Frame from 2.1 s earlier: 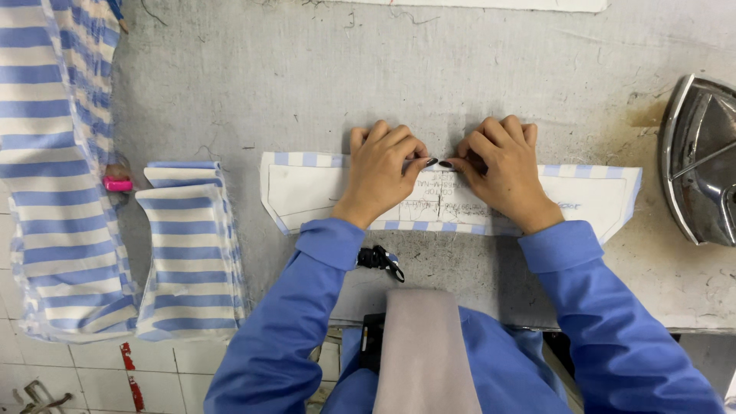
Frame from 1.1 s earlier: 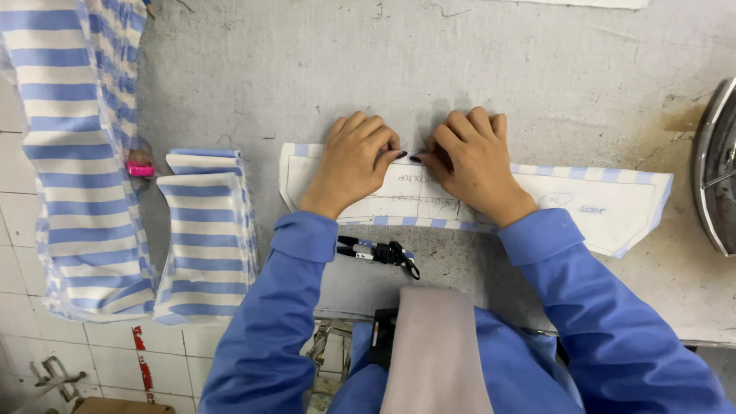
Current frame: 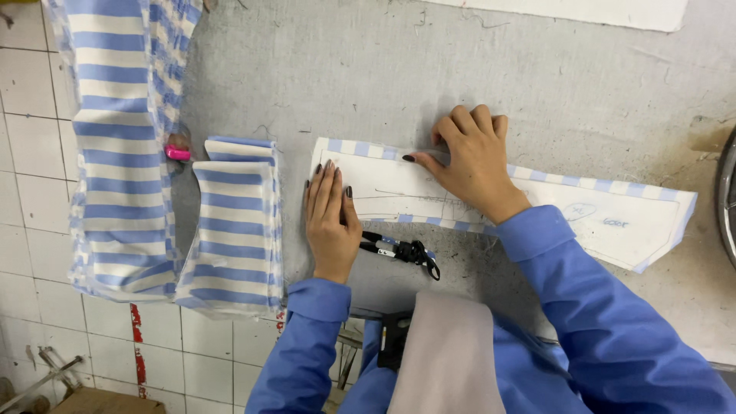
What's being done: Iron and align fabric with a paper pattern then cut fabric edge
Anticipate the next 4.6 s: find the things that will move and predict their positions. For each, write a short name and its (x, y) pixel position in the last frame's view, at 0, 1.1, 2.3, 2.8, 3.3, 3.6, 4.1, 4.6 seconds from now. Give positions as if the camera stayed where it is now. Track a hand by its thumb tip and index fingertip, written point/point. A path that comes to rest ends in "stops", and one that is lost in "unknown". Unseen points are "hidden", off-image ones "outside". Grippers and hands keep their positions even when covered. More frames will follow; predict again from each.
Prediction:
black thread snips with lanyard: (394, 248) (394, 244) (642, 271) (589, 176) (578, 169) (578, 164) (514, 268) (463, 264)
left hand: (346, 192)/(340, 172) (315, 198)/(306, 176) (327, 155)/(318, 159) (327, 151)/(321, 151) (325, 150)/(321, 149) (326, 149)/(322, 149) (325, 149)/(321, 149) (322, 149)/(316, 152)
right hand: (418, 154)/(440, 146) (424, 243)/(409, 227) (638, 288)/(650, 252) (577, 185)/(596, 166) (548, 169)/(587, 170) (559, 169)/(586, 166) (542, 260)/(514, 237) (482, 246)/(466, 235)

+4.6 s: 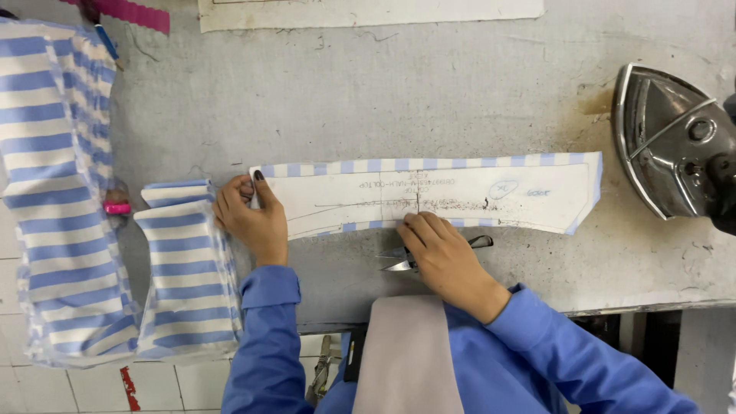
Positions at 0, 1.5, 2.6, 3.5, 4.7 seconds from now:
black thread snips with lanyard: (412, 261) (550, 253) (531, 267) (511, 264) (495, 251)
left hand: (255, 178)/(249, 182) (272, 225)/(250, 224) (499, 254)/(508, 217) (488, 249)/(495, 213) (489, 247)/(505, 220)
right hand: (418, 240)/(403, 233) (548, 259)/(564, 213) (531, 266)/(511, 268) (517, 260)/(491, 279) (501, 245)/(484, 274)

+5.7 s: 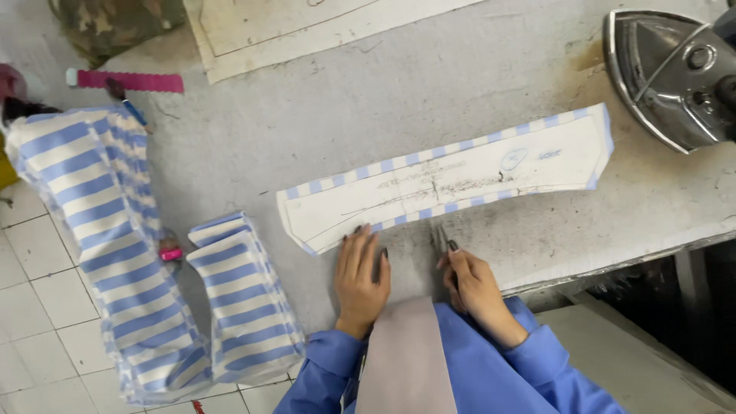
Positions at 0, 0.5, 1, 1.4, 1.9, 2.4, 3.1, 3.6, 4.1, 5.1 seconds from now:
black thread snips with lanyard: (444, 246) (385, 255) (382, 257) (380, 257) (403, 268) (363, 258) stops
metal steam iron: (684, 78) (684, 78) (684, 78) (684, 78) (684, 78) (684, 78) (684, 78) (626, 197) (545, 212) (550, 224)
left hand: (387, 254)/(382, 235) (364, 258)/(354, 230) (361, 256)/(365, 232) (361, 255)/(366, 233) (322, 259)/(334, 250) (405, 225)/(416, 211) (469, 197)/(457, 191) (467, 195)/(456, 193) (455, 189)/(448, 193) (424, 207)/(407, 204)
right hand: (455, 249)/(440, 270) (389, 253)/(379, 280) (385, 250)/(379, 281) (383, 246)/(378, 281) (388, 273)/(396, 272) (525, 204)/(522, 195) (673, 74)/(728, 16) (617, 191)/(625, 177) (509, 249)/(532, 221) (517, 274)/(534, 245)

